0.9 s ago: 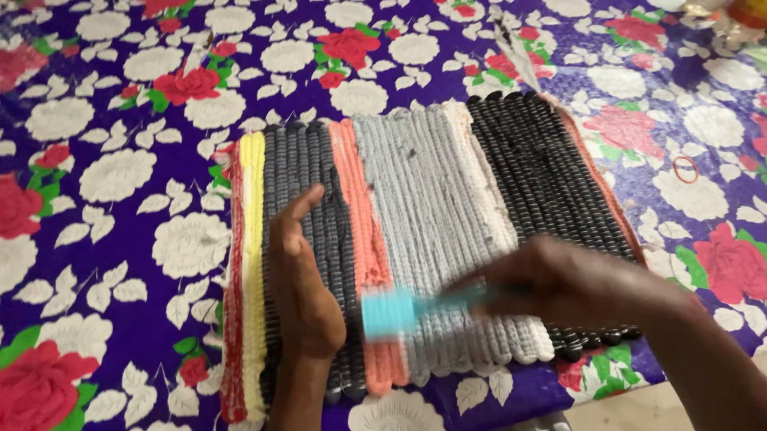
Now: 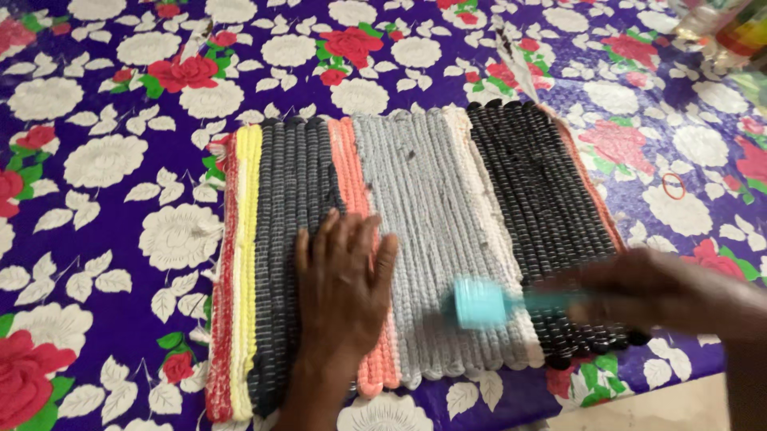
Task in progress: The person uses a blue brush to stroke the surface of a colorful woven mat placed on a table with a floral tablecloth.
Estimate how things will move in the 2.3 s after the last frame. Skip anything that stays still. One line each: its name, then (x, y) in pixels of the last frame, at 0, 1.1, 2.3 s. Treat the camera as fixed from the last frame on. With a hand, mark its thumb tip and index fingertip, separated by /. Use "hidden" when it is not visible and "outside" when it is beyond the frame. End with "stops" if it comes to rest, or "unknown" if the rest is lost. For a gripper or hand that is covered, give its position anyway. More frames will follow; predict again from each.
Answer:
blue brush: (513, 303) (497, 136) (514, 145)
left hand: (392, 239)/(372, 216) (432, 263)/(402, 219) (431, 261)/(401, 217)
right hand: (572, 301)/(536, 289) (531, 151)/(522, 140) (534, 168)/(531, 150)

